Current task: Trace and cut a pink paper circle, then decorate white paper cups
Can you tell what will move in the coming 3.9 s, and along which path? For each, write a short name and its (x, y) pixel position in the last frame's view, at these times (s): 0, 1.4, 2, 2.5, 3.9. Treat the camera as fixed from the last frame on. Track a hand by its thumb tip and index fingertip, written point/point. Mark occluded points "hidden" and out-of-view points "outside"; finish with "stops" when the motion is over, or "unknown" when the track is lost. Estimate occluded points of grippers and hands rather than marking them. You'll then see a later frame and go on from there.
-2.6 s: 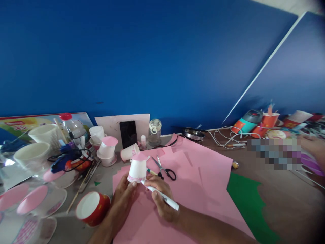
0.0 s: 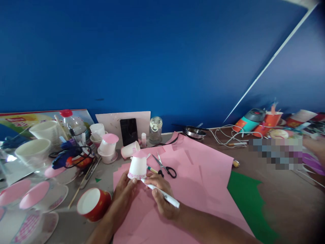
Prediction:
white marker with pink tip: (162, 194) (162, 193) (163, 191) (162, 184) (161, 179)
left hand: (136, 177)/(137, 166) (138, 177)/(139, 169) (138, 176)/(138, 168) (132, 174)/(139, 171) (137, 176)/(144, 174)
right hand: (155, 190)/(145, 183) (155, 188)/(144, 183) (157, 187)/(148, 178) (157, 183)/(154, 166) (153, 177)/(152, 162)

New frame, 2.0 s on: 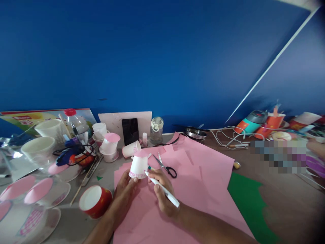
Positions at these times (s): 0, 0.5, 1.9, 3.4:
white marker with pink tip: (164, 190) (162, 183) (161, 178) (164, 172)
left hand: (138, 175)/(139, 168) (133, 172)/(140, 170) (137, 175)/(145, 173) (142, 180)/(134, 167)
right hand: (157, 186)/(149, 177) (157, 182)/(154, 165) (154, 176)/(153, 161) (155, 172)/(158, 158)

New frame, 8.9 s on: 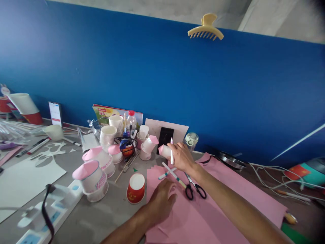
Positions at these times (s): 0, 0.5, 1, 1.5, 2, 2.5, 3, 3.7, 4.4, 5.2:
small white paper cup with pink top: (165, 152) (160, 128) (154, 136) stops
white marker with pink tip: (172, 152) (169, 134) (161, 140) (186, 170) (188, 184) (190, 184) (198, 181) (196, 200) (183, 205) (180, 203)
white marker cap: hidden hidden hidden hidden (167, 207) (171, 209) (181, 185) (173, 178) (173, 178) (177, 181)
right hand: (169, 157)/(167, 145) (162, 130)/(168, 124) (154, 141)/(162, 131) (180, 170)/(181, 158) (188, 181)/(186, 171) (192, 181)/(191, 171) (206, 172)/(192, 178) (203, 202)/(192, 184) (186, 202)/(178, 193) (184, 202)/(178, 189)

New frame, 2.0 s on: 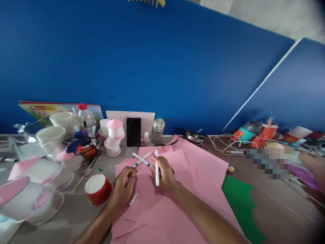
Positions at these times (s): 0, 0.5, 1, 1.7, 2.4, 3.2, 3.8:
white marker with pink tip: (157, 169) (159, 169) (165, 164) (161, 182) (152, 190) (150, 188) (149, 183)
white marker cap: (133, 199) (139, 198) (143, 175) (136, 169) (136, 169) (138, 172) (135, 167)
left hand: (134, 173)/(137, 176) (138, 199)/(135, 199) (145, 174)/(142, 177) (136, 168)/(135, 167) (135, 167)/(136, 168) (139, 173)/(138, 169) (136, 171)/(135, 164)
right hand: (153, 168)/(150, 159) (156, 167)/(153, 158) (167, 155)/(156, 164) (159, 185)/(150, 172) (148, 189)/(140, 183) (148, 189)/(140, 179) (146, 185)/(138, 180)

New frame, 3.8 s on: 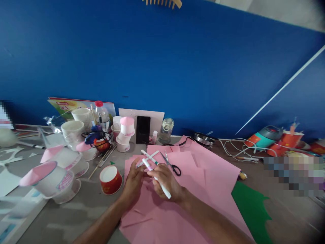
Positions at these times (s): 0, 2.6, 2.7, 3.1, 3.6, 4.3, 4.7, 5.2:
white marker with pink tip: (157, 179) (120, 161) stops
yellow marker with teal band and white cap: (151, 158) (151, 158) (151, 158) (151, 158) (151, 158) (151, 158) (149, 156) (161, 144)
left hand: (145, 166)/(144, 159) (153, 184)/(158, 184) unknown
right hand: (154, 180)/(147, 174) (134, 133)/(148, 121) (135, 134)/(147, 122) (141, 147)/(140, 138) (143, 139)/(141, 133) (143, 145)/(142, 136) (151, 165)/(150, 157) (161, 156)/(153, 149)

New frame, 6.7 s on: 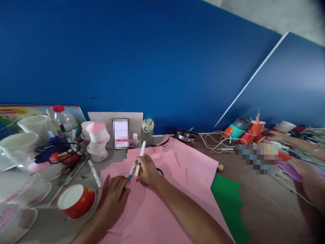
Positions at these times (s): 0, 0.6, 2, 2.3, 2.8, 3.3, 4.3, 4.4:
yellow marker with teal band and white cap: (140, 159) (133, 162) hidden (120, 160) stops
white marker with teal band: (131, 174) hidden (115, 153) (116, 156) (111, 163) stops
red paper cup: (77, 201) (77, 201) (77, 201) (77, 201) (83, 202) (121, 196) (126, 192) (131, 195)
left hand: (126, 187)/(130, 181) (127, 185)/(125, 172) (118, 161)/(114, 155) (118, 157)/(115, 150) (81, 193)/(73, 177) (113, 193)/(108, 175) (123, 186)/(116, 168) (130, 190)/(124, 168)
right hand: (138, 166)/(133, 162) (130, 176)/(126, 168) (136, 164)/(136, 149) (138, 164)/(137, 148) (137, 164)/(137, 150) (137, 164)/(136, 150) (157, 180)/(155, 175) (155, 179)/(154, 176)

